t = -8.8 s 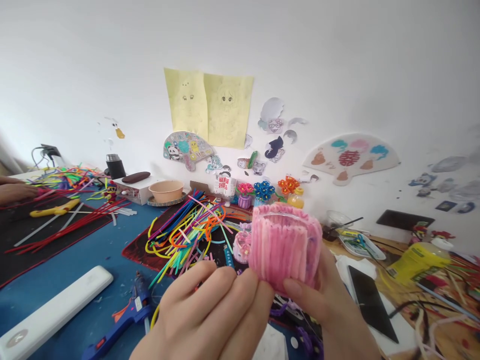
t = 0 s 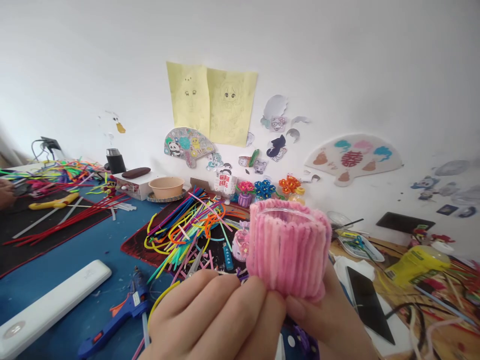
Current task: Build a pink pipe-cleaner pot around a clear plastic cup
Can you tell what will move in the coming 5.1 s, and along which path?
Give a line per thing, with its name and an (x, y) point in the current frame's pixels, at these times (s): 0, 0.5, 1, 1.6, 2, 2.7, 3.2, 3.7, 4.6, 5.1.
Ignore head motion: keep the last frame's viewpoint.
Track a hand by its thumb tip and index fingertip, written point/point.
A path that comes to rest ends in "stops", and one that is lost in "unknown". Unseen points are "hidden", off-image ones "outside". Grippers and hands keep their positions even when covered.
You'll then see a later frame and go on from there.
pink pipe-cleaner pot: (288, 250) (288, 251) (284, 247) (279, 246) (268, 240) (274, 233) (277, 231) (274, 235) (271, 237) (279, 232)
right hand: (276, 305)/(265, 237) (279, 312)/(268, 225) (301, 268)/(273, 219) (292, 269)/(269, 216) (286, 255)/(256, 229) (273, 249)/(266, 216) (270, 244)/(270, 216) (267, 243)/(264, 219) (261, 256)/(264, 217) (272, 256)/(284, 207)

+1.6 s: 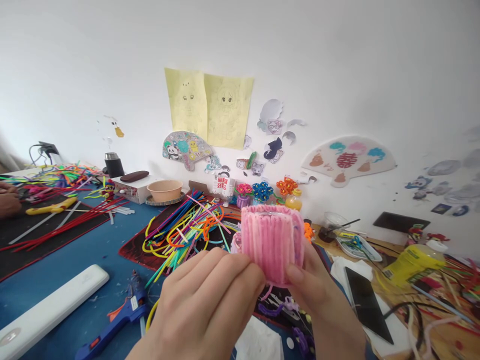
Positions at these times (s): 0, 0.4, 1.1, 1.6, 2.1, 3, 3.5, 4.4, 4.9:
pink pipe-cleaner pot: (272, 245) (263, 240) (268, 233) (271, 231) (269, 235) (267, 237) (274, 232) (276, 234) (277, 235)
left hand: (253, 280)/(264, 281) (252, 258)/(243, 268) (247, 262)/(260, 263) (246, 288)/(262, 264) (244, 291)/(264, 265) (244, 298)/(262, 274) (250, 260)/(254, 266) (252, 252)/(256, 261) (260, 247)/(258, 256)
right hand: (284, 267)/(264, 217) (279, 254)/(252, 230) (267, 248)/(262, 217) (264, 244)/(266, 216) (262, 243)/(260, 220) (257, 257)/(261, 218) (266, 256)/(279, 208) (260, 248)/(291, 205) (261, 250)/(283, 204)

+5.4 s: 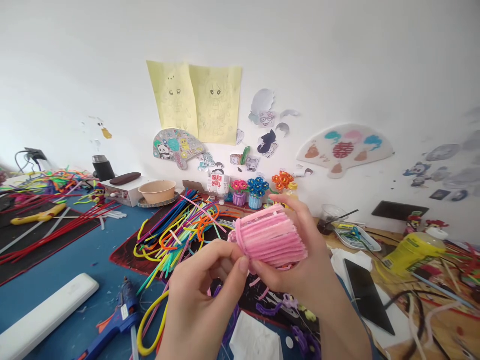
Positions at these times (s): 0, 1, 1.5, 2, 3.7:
pink pipe-cleaner pot: (270, 239) (278, 245) (269, 254) (249, 240) (241, 248)
left hand: (250, 260)/(251, 271) (255, 256)/(246, 269) (246, 260)/(241, 248) (229, 270)/(242, 271) (150, 345)/(157, 345)
right hand: (251, 259)/(270, 201) (260, 277)/(277, 206) (280, 293)/(260, 215) (258, 255)/(248, 217) (252, 268)/(253, 209)

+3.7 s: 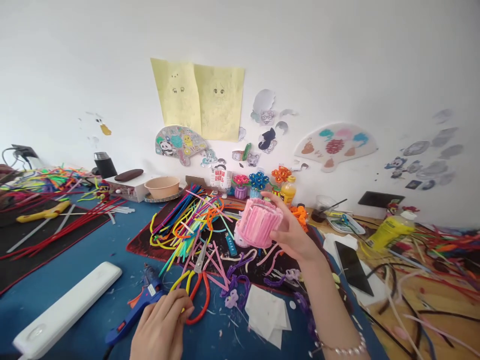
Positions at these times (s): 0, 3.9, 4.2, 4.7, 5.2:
pink pipe-cleaner pot: (259, 224) (223, 230) (239, 225) (255, 221) (263, 209)
blue hot glue gun: (145, 298) (144, 291) (160, 283) (174, 262) (174, 262)
left hand: (185, 306)/(189, 307) (139, 301)/(138, 290) (154, 287)/(152, 279) (242, 248)/(242, 259) (250, 230)/(251, 240)
right hand: (271, 236)/(265, 195) (237, 238)/(217, 211) (259, 227)/(235, 196) (275, 226)/(252, 188) (281, 215)/(259, 184)

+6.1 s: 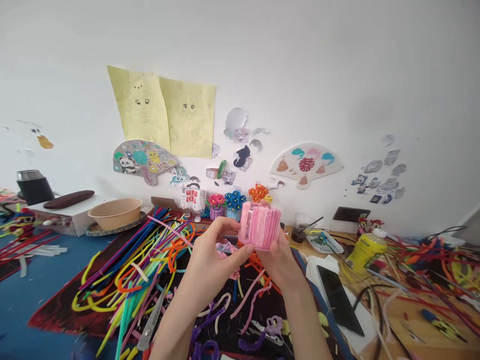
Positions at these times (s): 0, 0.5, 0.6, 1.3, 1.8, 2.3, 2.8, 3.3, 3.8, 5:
pink pipe-cleaner pot: (259, 226) (260, 226) (260, 225) (259, 224) (261, 222) (269, 220) (276, 223) (270, 222) (259, 225) (267, 235)
left hand: (252, 243)/(244, 234) (255, 242)/(246, 233) (254, 243)/(247, 233) (251, 242)/(247, 233) (252, 238)/(250, 229) (256, 238)/(253, 219) (262, 241)/(259, 219) (253, 234)/(254, 219) (254, 228)/(250, 213) (258, 240)/(258, 217)
right hand: (273, 241)/(263, 201) (260, 243)/(262, 207) (260, 245)/(261, 206) (259, 244)/(263, 207) (267, 237)/(260, 208) (278, 234)/(279, 198) (282, 241)/(291, 198) (282, 232)/(285, 197) (277, 225)/(272, 203) (264, 243)/(268, 213)

